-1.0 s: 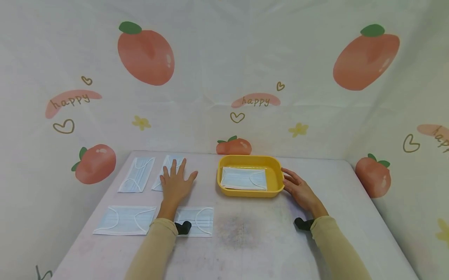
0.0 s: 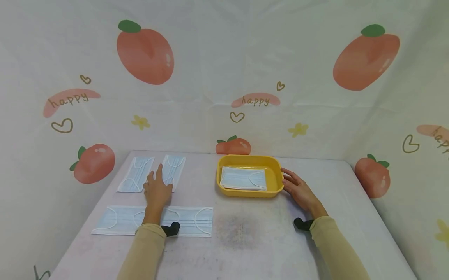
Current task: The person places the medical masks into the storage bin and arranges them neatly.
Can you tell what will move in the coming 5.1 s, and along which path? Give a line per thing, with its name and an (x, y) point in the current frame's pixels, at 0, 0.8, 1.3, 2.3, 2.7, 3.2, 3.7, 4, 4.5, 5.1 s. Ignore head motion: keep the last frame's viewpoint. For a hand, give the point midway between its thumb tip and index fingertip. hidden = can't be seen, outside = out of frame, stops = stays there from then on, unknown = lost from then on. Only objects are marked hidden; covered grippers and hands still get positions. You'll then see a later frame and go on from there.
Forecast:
light blue medical mask: (170, 172) (170, 173) (171, 172) (181, 156) (192, 150) (212, 148) (230, 157) (238, 160) (245, 167) (246, 172)
left hand: (161, 175) (156, 177) (156, 177) (164, 161) (173, 155) (194, 150) (212, 155) (219, 157) (225, 161) (227, 166)

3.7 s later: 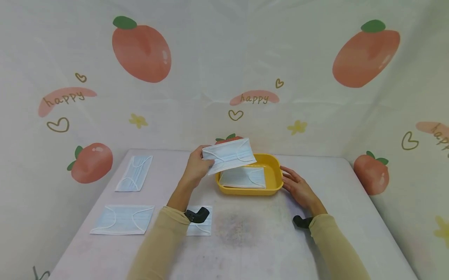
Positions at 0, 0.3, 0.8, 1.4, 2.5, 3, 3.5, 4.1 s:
light blue medical mask: (229, 156) (237, 159) (244, 166) (245, 171) (246, 174) (246, 176) stops
left hand: (211, 154) (218, 156) (224, 159) (226, 164) (225, 161) (226, 159) (231, 162) unknown

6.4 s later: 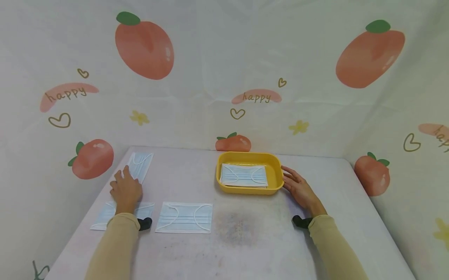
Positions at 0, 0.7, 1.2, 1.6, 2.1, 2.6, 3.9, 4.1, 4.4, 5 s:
light blue medical mask: (138, 169) (136, 171) (142, 170) (143, 167) (154, 159) (175, 151) (227, 148) (232, 149) (238, 154) (243, 161)
left hand: (125, 174) (122, 177) (123, 174) (120, 171) (132, 161) (152, 152) (206, 144) (213, 146) (220, 149) (225, 154)

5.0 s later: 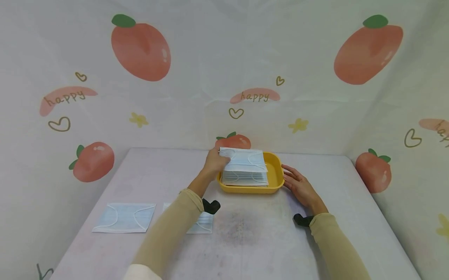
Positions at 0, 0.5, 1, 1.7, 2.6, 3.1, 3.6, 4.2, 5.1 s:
light blue medical mask: (243, 160) (246, 166) (247, 169) (247, 172) stops
left hand: (224, 153) (229, 157) (230, 160) (232, 154) (231, 156) (217, 162) (205, 169) (190, 182) (171, 199)

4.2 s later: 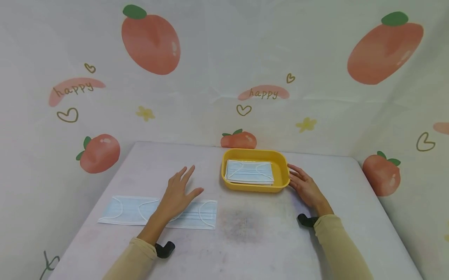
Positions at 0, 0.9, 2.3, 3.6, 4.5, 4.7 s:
light blue medical mask: (192, 214) (192, 214) (190, 207) (203, 179) (223, 165) (228, 164)
left hand: (196, 178) (176, 194) (179, 196) (187, 171) (207, 157) (212, 155)

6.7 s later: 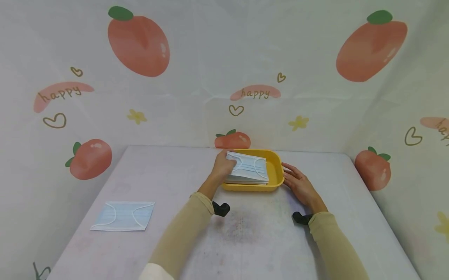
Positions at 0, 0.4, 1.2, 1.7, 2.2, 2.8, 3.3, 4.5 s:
left hand: (233, 157) (233, 159) (239, 156) (242, 155) (230, 156) (209, 159) (192, 163) (134, 176)

